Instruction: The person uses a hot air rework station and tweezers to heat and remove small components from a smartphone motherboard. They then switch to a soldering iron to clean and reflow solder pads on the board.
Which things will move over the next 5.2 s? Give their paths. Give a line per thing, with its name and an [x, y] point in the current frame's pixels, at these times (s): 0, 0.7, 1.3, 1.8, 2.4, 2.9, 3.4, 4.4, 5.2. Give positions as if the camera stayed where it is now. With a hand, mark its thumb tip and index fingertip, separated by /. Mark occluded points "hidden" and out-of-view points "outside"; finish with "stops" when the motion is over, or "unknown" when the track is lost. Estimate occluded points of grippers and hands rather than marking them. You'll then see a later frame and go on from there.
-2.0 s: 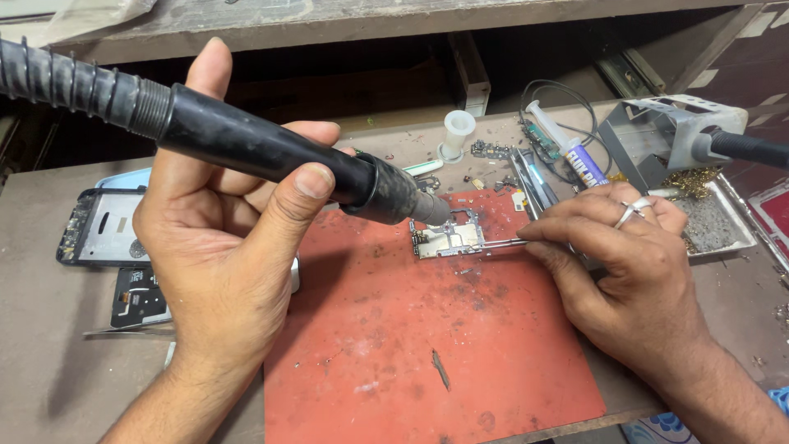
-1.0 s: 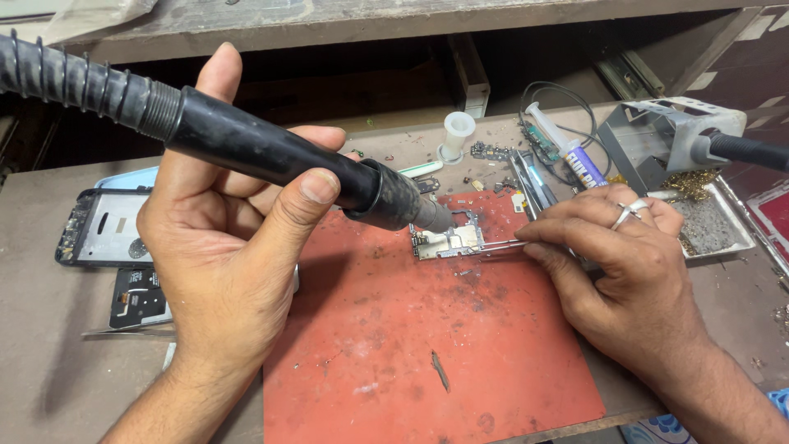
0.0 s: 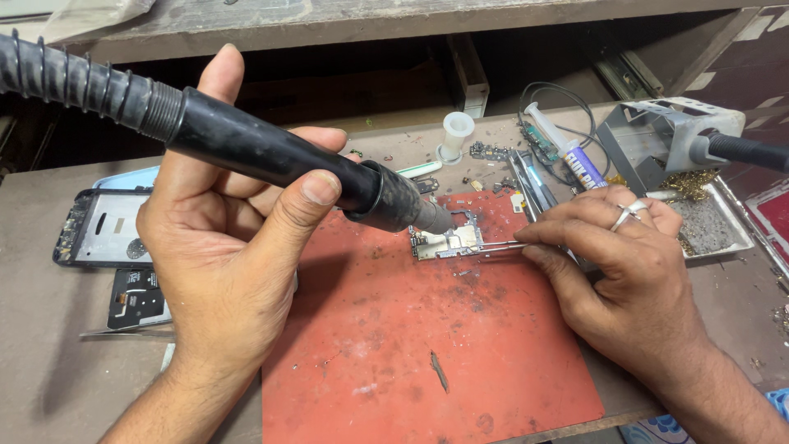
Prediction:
left hand: [323, 176]/[230, 66] [331, 182]/[238, 68] [330, 181]/[239, 68] [327, 181]/[232, 67] [329, 186]/[237, 71] [328, 181]/[241, 68] [329, 183]/[243, 72] [331, 186]/[244, 71] [327, 190]/[243, 80]

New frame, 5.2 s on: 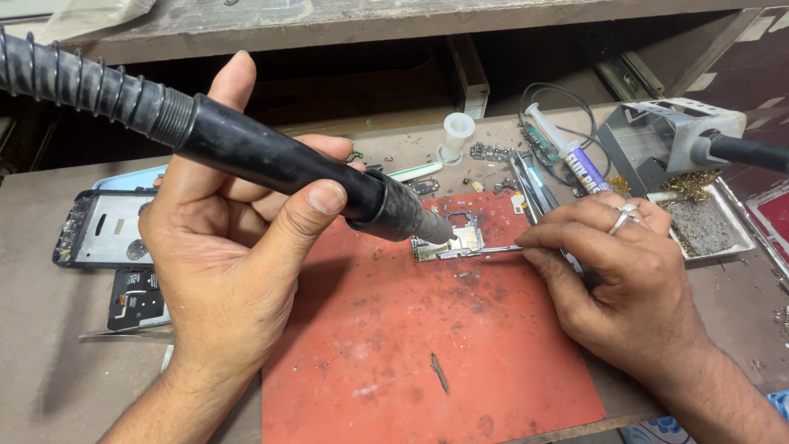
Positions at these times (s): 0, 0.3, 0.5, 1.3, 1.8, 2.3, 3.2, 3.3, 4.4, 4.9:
black hot air gun handpiece: [270, 157] [270, 157] [270, 159] [271, 158] [271, 158] [272, 159] [293, 168] stops
left hand: [328, 191]/[243, 80] [332, 186]/[246, 77] [330, 189]/[244, 82] [331, 189]/[246, 80] [331, 189]/[246, 80] [334, 190]/[248, 83] [346, 200]/[267, 76] stops

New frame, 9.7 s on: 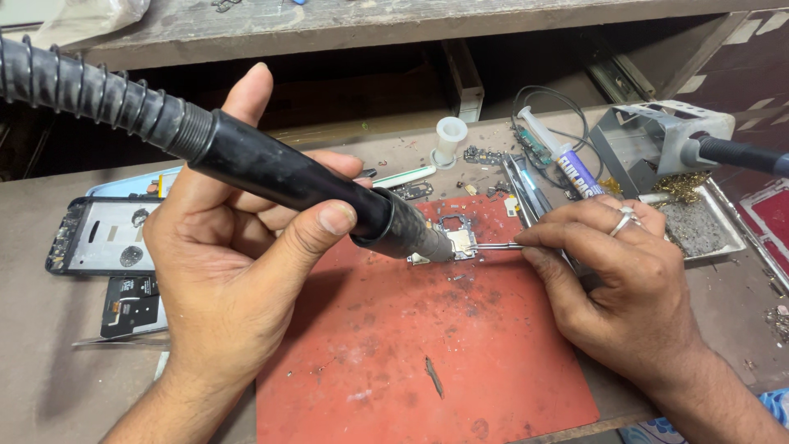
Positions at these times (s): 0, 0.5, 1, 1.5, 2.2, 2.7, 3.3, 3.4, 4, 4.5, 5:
black hot air gun handpiece: [282, 174] [294, 175] [290, 171] [293, 173] [296, 170] [295, 173] [299, 174] [304, 174] [298, 173] [291, 171] [303, 177]
left hand: [343, 208]/[262, 80] [349, 210]/[265, 81] [350, 209]/[265, 78] [351, 207]/[266, 78] [352, 208]/[266, 75] [353, 210]/[270, 77] [355, 208]/[273, 77] [358, 209]/[273, 75] [353, 208]/[272, 81] [351, 206]/[268, 79] [359, 212]/[277, 78]

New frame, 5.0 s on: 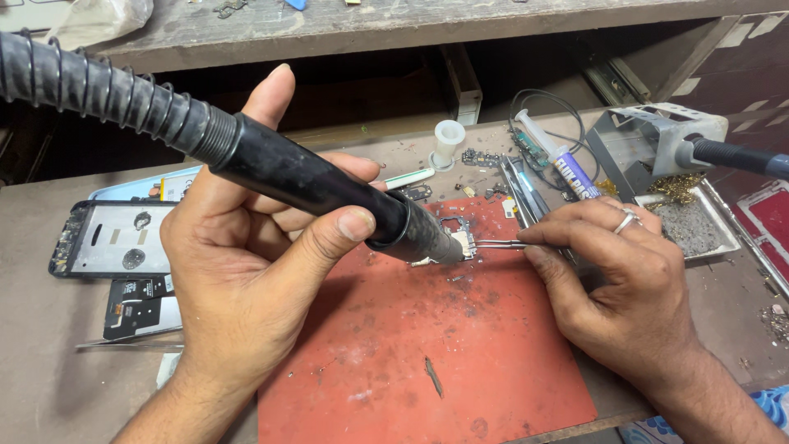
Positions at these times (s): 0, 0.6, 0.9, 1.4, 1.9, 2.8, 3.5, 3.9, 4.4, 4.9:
black hot air gun handpiece: [303, 179] [297, 175] [311, 181] [317, 183] [308, 182] [286, 172] stops
metal tweezers: [517, 244] [519, 242] [520, 242] [521, 242] [519, 241] [504, 250] stops
left hand: [359, 214]/[278, 82] [352, 208]/[269, 81] [365, 215]/[284, 84] [365, 218]/[288, 85] [362, 215]/[281, 81] [347, 202]/[265, 82] [345, 208]/[262, 80] [345, 207]/[263, 88] [344, 209]/[262, 80] [344, 209]/[262, 79]
right hand: [536, 249]/[535, 243] [537, 247]/[537, 240] [538, 247]/[536, 237] [537, 247]/[536, 237] [537, 247]/[536, 237] [521, 258]/[519, 247] stops

